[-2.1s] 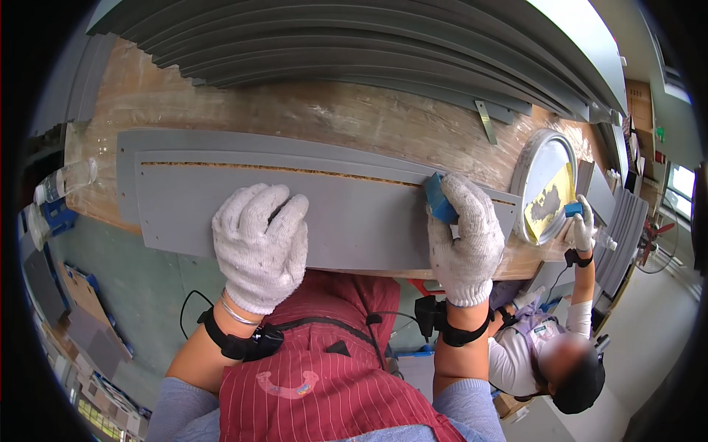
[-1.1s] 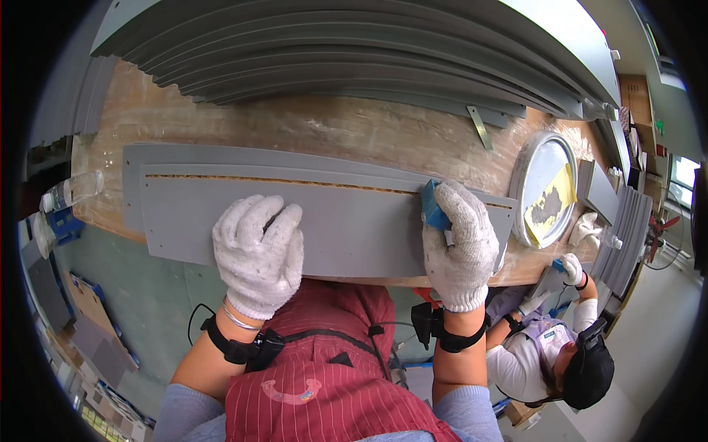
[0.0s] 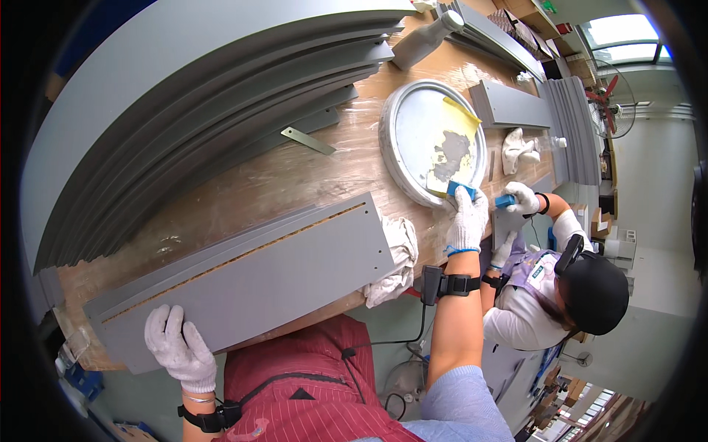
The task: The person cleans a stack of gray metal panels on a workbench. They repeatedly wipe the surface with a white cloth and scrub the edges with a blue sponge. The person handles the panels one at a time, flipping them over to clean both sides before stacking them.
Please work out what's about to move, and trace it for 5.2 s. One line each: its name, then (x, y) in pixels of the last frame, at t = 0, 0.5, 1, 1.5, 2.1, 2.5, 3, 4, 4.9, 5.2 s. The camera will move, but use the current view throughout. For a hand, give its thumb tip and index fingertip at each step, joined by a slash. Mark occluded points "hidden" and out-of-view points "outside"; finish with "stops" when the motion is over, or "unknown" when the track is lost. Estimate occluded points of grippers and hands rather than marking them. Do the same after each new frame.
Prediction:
blue sponge: (460, 191) (444, 179) stops
white cloth: (396, 260) (396, 260) (367, 299) (370, 276) (251, 255) (156, 361) (240, 312) (115, 342) (105, 338) (80, 386)
gray grooved panel: (254, 282) (251, 288) (229, 303) (231, 296) (218, 308) (217, 297) (186, 304) (161, 318) (145, 329) (137, 333)
left hand: (185, 326)/(174, 309) (190, 326)/(179, 311) (197, 325)/(186, 307) (195, 323)/(184, 307) (198, 324)/(188, 309) (205, 323)/(190, 313) (141, 363)/(142, 359) (149, 359)/(157, 353) (129, 360)/(146, 355) (120, 360)/(129, 355)
right hand: (460, 189)/(466, 185) (438, 180)/(451, 167) (388, 262)/(396, 241) (439, 243)/(434, 210) (314, 216)/(318, 199) (194, 324)/(189, 300) (308, 265)/(309, 224) (175, 299)/(156, 260) (162, 296)/(143, 267) (136, 360)/(117, 348)

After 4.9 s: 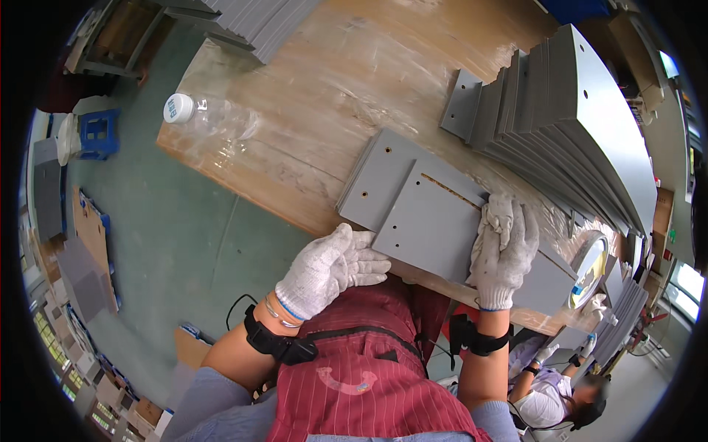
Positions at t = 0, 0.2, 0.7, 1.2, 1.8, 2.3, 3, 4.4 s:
white cloth: (496, 227) (366, 224) (495, 290) (430, 227) (520, 302) (529, 303) (582, 295) (571, 302)
gray grooved panel: (459, 235) (479, 239) (474, 231) (488, 258) (502, 264) (487, 243) (550, 257) hidden
left hand: (339, 222)/(372, 237) (316, 210)/(366, 224) (370, 232)/(376, 240) (340, 222)/(345, 229) (318, 202)/(320, 209) (358, 230)/(359, 217) (382, 349)/(386, 260) outside
right hand: (495, 228)/(514, 202) (381, 240)/(381, 211) (492, 286)/(484, 251) (395, 241)/(412, 206) (552, 294)/(562, 286) (549, 292)/(549, 285) (618, 301)/(622, 284) (570, 307)/(574, 291)

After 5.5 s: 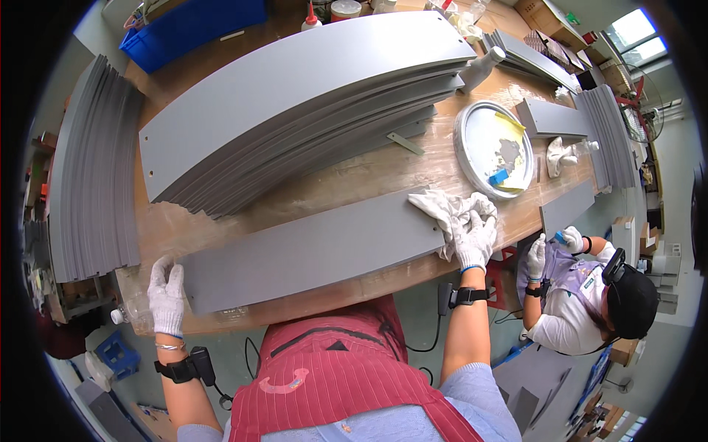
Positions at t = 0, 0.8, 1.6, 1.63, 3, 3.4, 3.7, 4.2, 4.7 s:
white cloth: (450, 213) (308, 238) (517, 236) (507, 230) (195, 264) (254, 250) (213, 272) (275, 260) (465, 268)
gray grooved panel: (315, 250) (314, 253) (325, 253) (325, 252) (331, 242) (312, 245) (331, 245) (334, 242) (339, 249)
left hand: (175, 268)/(169, 260) (199, 267)/(179, 257) (193, 269)/(176, 260) (192, 270)/(175, 261) (239, 302)/(201, 270) (245, 311)/(204, 272) (236, 308)/(204, 272) (207, 289)/(190, 254) (286, 304)/(264, 250)
right hand: (458, 219)/(477, 213) (306, 248)/(317, 216) (500, 237)/(507, 221) (487, 234)/(495, 215) (199, 289)/(184, 267) (260, 262)/(250, 236) (217, 298)/(203, 281) (263, 279)/(257, 262) (474, 257)/(468, 252)

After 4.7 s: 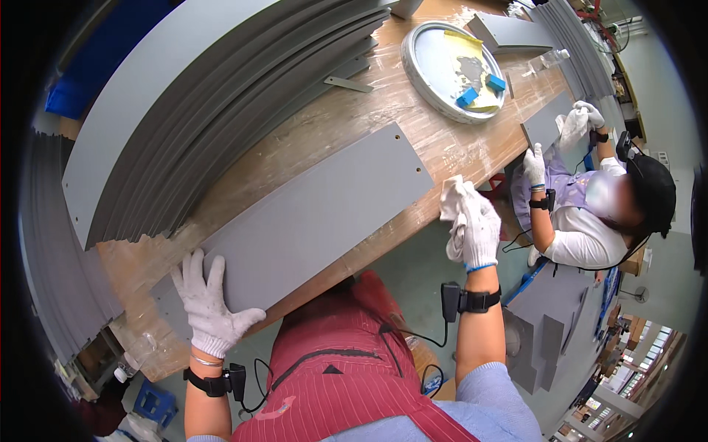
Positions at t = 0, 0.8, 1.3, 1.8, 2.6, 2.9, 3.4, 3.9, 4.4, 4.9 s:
white cloth: (455, 210) (272, 257) (361, 150) (240, 235) (342, 162) (197, 270) (244, 228) (263, 191) (304, 163) (300, 170)
gray grooved panel: (304, 227) (284, 209) (288, 230) (299, 224) (241, 258) (234, 254) (231, 263) stops
left hand: (263, 308)/(219, 256) (183, 274)/(183, 246) (188, 296)/(167, 277) (189, 342)/(174, 339) (181, 352)/(197, 329) (175, 355)/(196, 327) (200, 341)/(203, 323) (196, 341)/(194, 333) (173, 305)/(172, 313) (177, 299)/(175, 308)
right hand: (462, 195)/(454, 190) (272, 317)/(261, 275) (352, 177)/(354, 152) (251, 276)/(223, 248) (317, 191)/(308, 160) (195, 315)/(169, 298) (212, 252)/(212, 222) (235, 214)/(224, 199) (281, 185)/(273, 166) (277, 192)/(265, 172)

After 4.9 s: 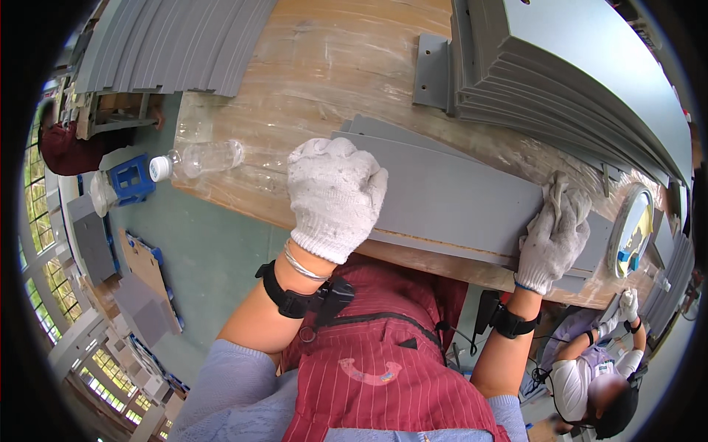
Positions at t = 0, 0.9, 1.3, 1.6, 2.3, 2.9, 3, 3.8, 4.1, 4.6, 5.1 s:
white cloth: (562, 204) (565, 207) (495, 188) (258, 222) (366, 171) (600, 276) (595, 274) (593, 289) stops
gray grooved panel: (459, 204) (455, 205) (445, 201) (466, 203) (490, 210) (479, 208) (452, 199) (406, 187) (389, 185) (385, 186) (400, 190)
left hand: (376, 171)/(366, 178) (288, 186)/(284, 179) (318, 240)/(329, 205) (319, 227)/(326, 204) (324, 210)/(325, 187) (279, 197)/(277, 172) (246, 187)/(250, 172) (232, 170)/(242, 167) (223, 170)/(233, 169) (219, 171)/(230, 169) (225, 176)/(236, 171)
right hand: (553, 207)/(563, 188) (549, 207)/(559, 189) (478, 193)/(484, 167) (276, 259)/(261, 236) (328, 182)/(327, 157) (596, 262)/(602, 255) (588, 270)/(593, 263) (617, 254)/(625, 253) (625, 253)/(635, 250) (623, 253)/(632, 249) (620, 255)/(630, 253)

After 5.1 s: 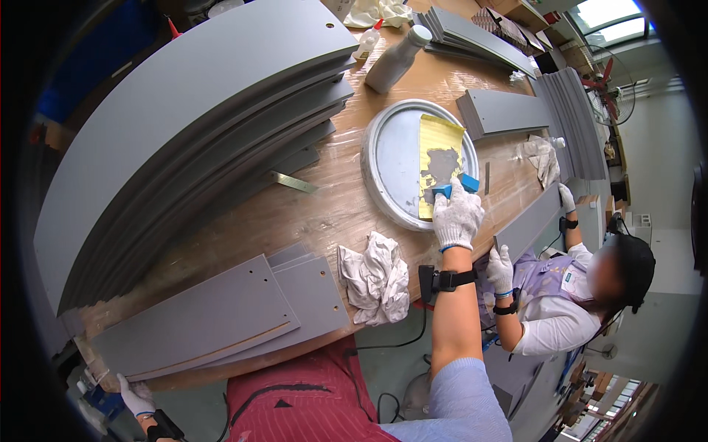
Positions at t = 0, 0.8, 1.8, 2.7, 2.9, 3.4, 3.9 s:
blue sponge: (442, 191) (150, 297) (111, 377) (126, 375) (124, 375) (113, 375) (122, 386)
gray grooved panel: (201, 320) (172, 326) (135, 361) (138, 365) (140, 364) (139, 364) (116, 313)
left hand: (116, 373)/(122, 365) (134, 364)/(140, 359) (135, 360)/(134, 345) (135, 360)/(135, 344) (136, 360)/(136, 343) (136, 360)/(131, 343) (152, 355)/(150, 340)
right hand: (442, 196)/(456, 181) (165, 321)/(154, 220) (111, 374)/(109, 376) (120, 370)/(124, 372) (121, 372)/(124, 373) (118, 377)/(110, 369) (125, 381)/(114, 377)

